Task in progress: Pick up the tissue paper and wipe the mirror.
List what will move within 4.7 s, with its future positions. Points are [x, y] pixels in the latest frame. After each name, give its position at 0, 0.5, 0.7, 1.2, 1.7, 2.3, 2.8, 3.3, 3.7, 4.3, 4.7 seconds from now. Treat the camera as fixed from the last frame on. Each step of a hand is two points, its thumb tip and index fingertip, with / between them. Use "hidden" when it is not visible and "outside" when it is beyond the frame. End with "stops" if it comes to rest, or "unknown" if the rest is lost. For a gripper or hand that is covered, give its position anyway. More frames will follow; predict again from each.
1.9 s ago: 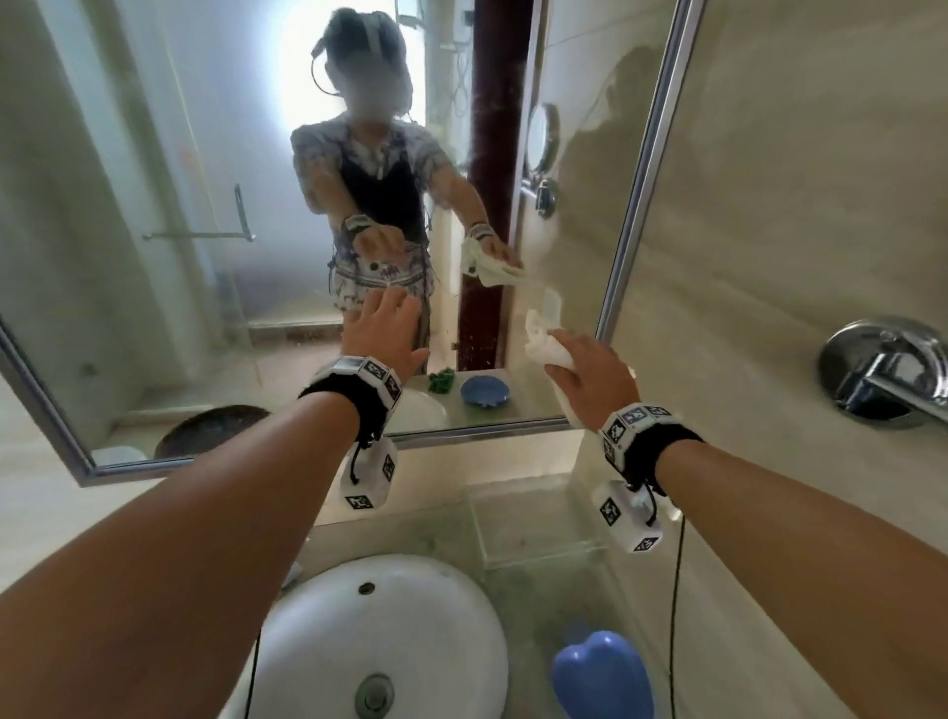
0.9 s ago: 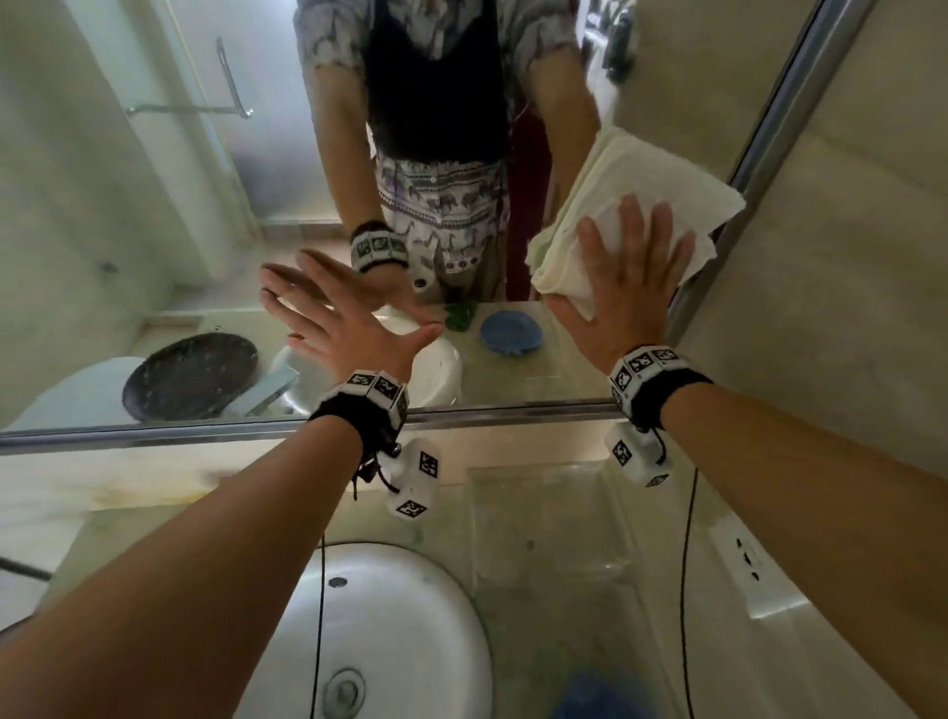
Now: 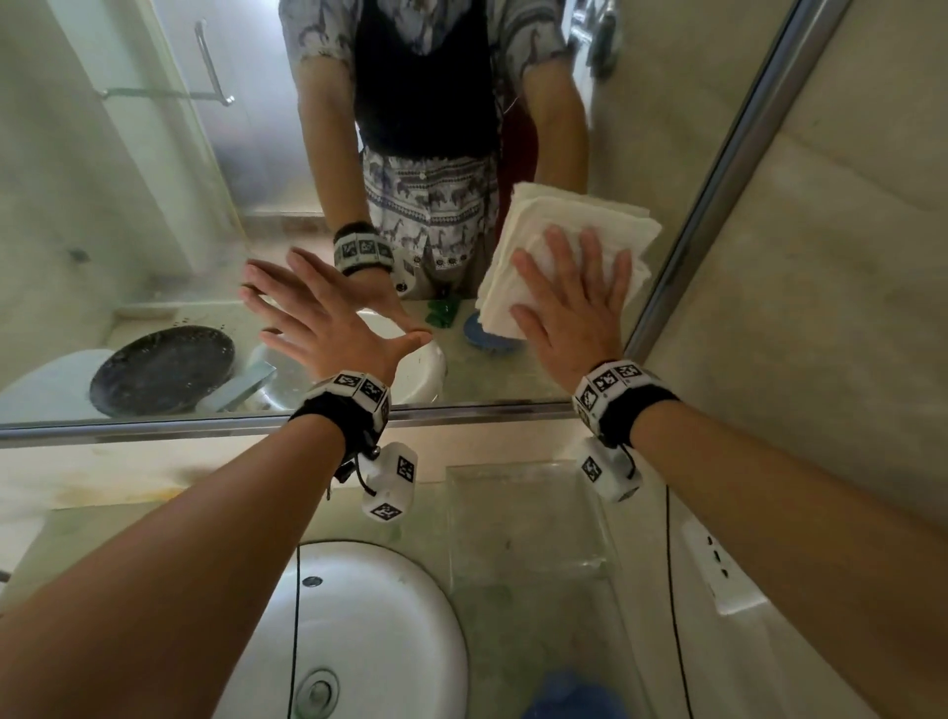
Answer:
white folded tissue paper: [566, 256] [508, 307] [492, 358] [474, 289] [427, 273] [392, 339] [342, 257] [318, 376] [303, 311] [229, 270] [241, 376]
left hand: [435, 327]/[291, 265] [439, 330]/[295, 272] [439, 335]/[296, 274] [346, 368]/[280, 275] [311, 366]/[231, 255] [326, 371]/[238, 264] [238, 381]/[185, 292] [235, 390]/[169, 303] [209, 404]/[165, 310] [121, 360]/[23, 253] [112, 333]/[23, 259]
right hand: [520, 311]/[523, 256] [462, 354]/[460, 303] [467, 396]/[448, 356] [450, 344]/[421, 282] [369, 322]/[359, 258] [373, 380]/[329, 343] [282, 300]/[287, 232] [290, 414]/[261, 371] [296, 368]/[235, 311] [172, 318]/[165, 252] [211, 413]/[178, 369]

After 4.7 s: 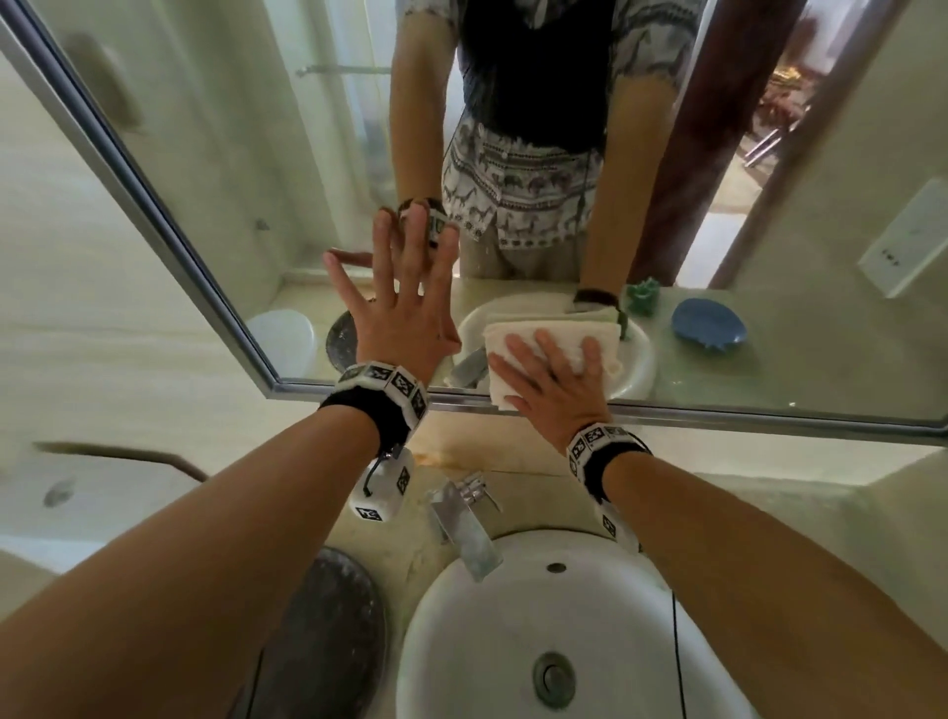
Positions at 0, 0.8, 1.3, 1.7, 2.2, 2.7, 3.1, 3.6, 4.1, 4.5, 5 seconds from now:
white folded tissue paper: [552, 357] [529, 223] [463, 347] [484, 322] [430, 236] [383, 345] [361, 314] [287, 213] [316, 344] [355, 348] [410, 422]
left hand: [465, 306]/[440, 228] [386, 337]/[344, 255] [399, 349]/[308, 258] [380, 344]/[307, 261] [288, 353]/[227, 247] [277, 341]/[230, 245] [264, 328]/[228, 248] [216, 331]/[125, 197] [222, 335]/[134, 208] [207, 336]/[139, 220] [235, 441]/[243, 365]
right hand: [510, 392]/[500, 345] [458, 274]/[476, 197] [440, 386]/[409, 349] [472, 369]/[424, 329] [373, 287]/[358, 210] [368, 383]/[325, 343] [347, 357]/[301, 309] [241, 264]/[225, 192] [304, 381]/[255, 342] [362, 413]/[328, 383] [369, 427]/[365, 390]

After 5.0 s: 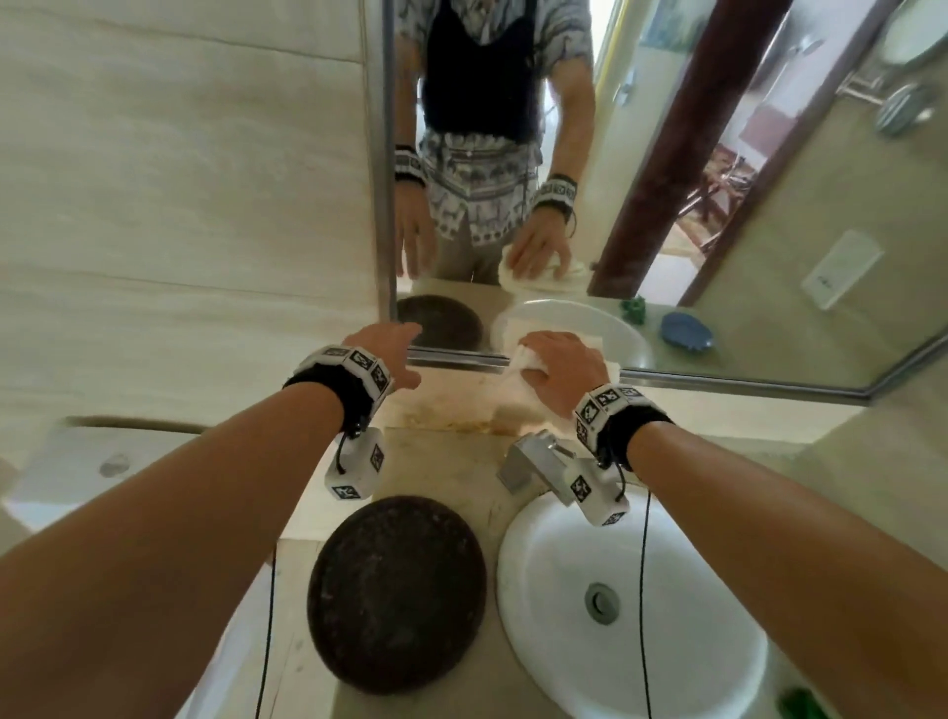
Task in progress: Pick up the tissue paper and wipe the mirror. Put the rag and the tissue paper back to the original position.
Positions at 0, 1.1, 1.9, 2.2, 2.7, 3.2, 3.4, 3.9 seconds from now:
white folded tissue paper: [560, 363] [591, 646] [753, 711] [751, 714] [723, 704] [564, 661] [499, 626] [371, 577]
green rag: [801, 704] [801, 704] [801, 704] [801, 704] outside [696, 669] [623, 642] [473, 601]
left hand: [417, 378]/[413, 321] [590, 647]/[578, 606] [722, 696]/[726, 663] [744, 697]/[707, 653] [706, 695]/[693, 671] [551, 671]/[543, 636] [482, 645]/[471, 614] [350, 590]/[340, 581]
right hand: [528, 367]/[519, 341] [607, 620]/[611, 594] outside outside outside [714, 667]/[710, 658] [633, 639]/[633, 629] [472, 595]/[477, 591]

